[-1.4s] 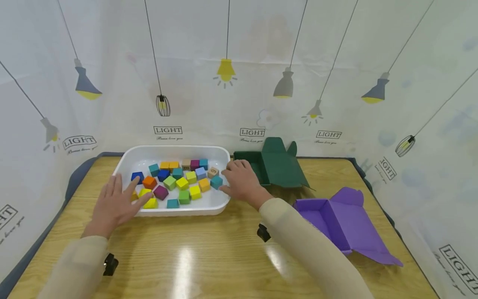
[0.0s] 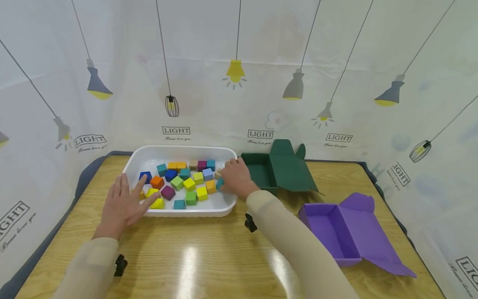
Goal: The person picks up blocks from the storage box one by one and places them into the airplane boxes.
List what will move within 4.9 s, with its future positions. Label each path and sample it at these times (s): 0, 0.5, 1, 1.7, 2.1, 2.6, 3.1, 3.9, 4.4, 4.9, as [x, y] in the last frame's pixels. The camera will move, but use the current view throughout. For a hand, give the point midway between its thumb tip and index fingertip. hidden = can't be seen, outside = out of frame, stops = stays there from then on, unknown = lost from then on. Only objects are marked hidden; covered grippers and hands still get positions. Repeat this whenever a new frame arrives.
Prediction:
teal block: [220, 184] [229, 168] [250, 165] [249, 160] [247, 164] [246, 165] [245, 165] hidden hidden [247, 164]
right hand: [226, 181] [235, 167] [253, 163] [253, 160] [251, 163] [250, 163] [250, 161] [230, 164] [225, 173] [223, 173]

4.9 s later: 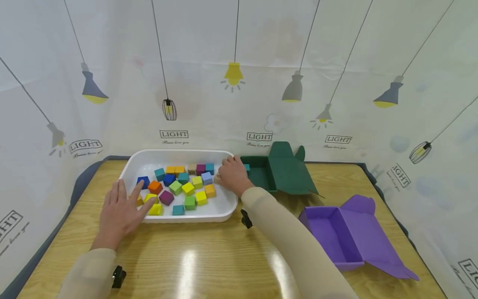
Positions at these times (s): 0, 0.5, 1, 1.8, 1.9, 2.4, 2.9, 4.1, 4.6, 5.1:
natural wooden block: [218, 179] [219, 179] [225, 162] [256, 160] [256, 161] [255, 166] [253, 167] hidden [254, 168] [254, 168]
right hand: [223, 176] [223, 175] [230, 162] [258, 160] [259, 161] [259, 166] [256, 166] [225, 172] [212, 183] [211, 188]

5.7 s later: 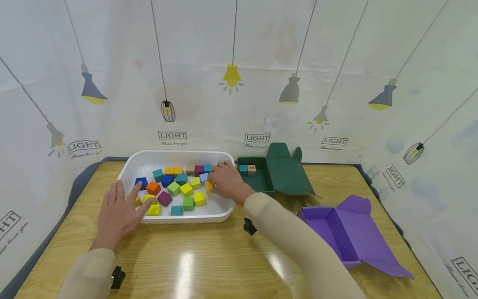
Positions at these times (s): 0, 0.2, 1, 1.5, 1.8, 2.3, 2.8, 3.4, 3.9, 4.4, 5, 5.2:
light orange block: [209, 187] [211, 183] [239, 164] [256, 161] [260, 164] [260, 166] stops
right hand: [212, 185] [213, 183] [239, 164] [256, 162] [259, 165] [261, 163] [262, 164] [261, 164] [251, 166] [231, 170] [205, 188] [203, 193]

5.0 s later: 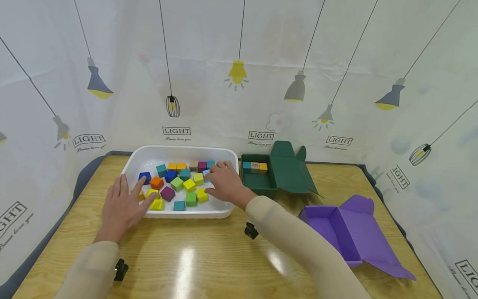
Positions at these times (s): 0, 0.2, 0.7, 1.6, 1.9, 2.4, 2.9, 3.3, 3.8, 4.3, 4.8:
yellow block: [202, 195] [202, 195] [201, 195] [205, 188] [213, 179] [232, 164] [250, 162] [251, 169] [248, 173] stops
right hand: [208, 184] [206, 189] [205, 191] [208, 185] [216, 177] [235, 164] [252, 161] [252, 168] [249, 172] stops

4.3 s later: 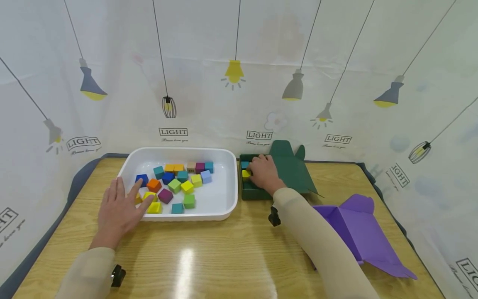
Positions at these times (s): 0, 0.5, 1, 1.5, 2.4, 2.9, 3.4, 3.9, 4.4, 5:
green block: [189, 201] [189, 201] [189, 201] [189, 201] [189, 201] [188, 200] [189, 200] [190, 195] [210, 179] [241, 163]
right hand: [249, 173] [248, 171] [246, 169] [232, 168] [194, 193] [191, 198] [191, 198] [195, 192] [214, 177] [243, 162]

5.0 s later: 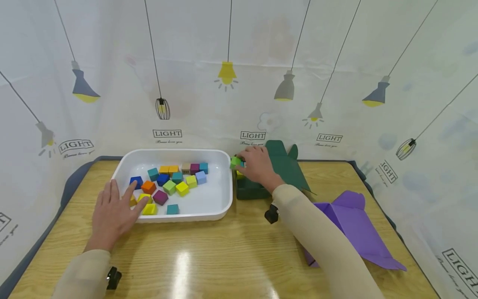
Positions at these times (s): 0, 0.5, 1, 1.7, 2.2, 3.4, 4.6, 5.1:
green block: [235, 163] [249, 165] [250, 172] stops
right hand: [237, 163] [251, 165] [251, 171] [249, 170] [250, 169] [194, 186] [188, 190] [188, 188]

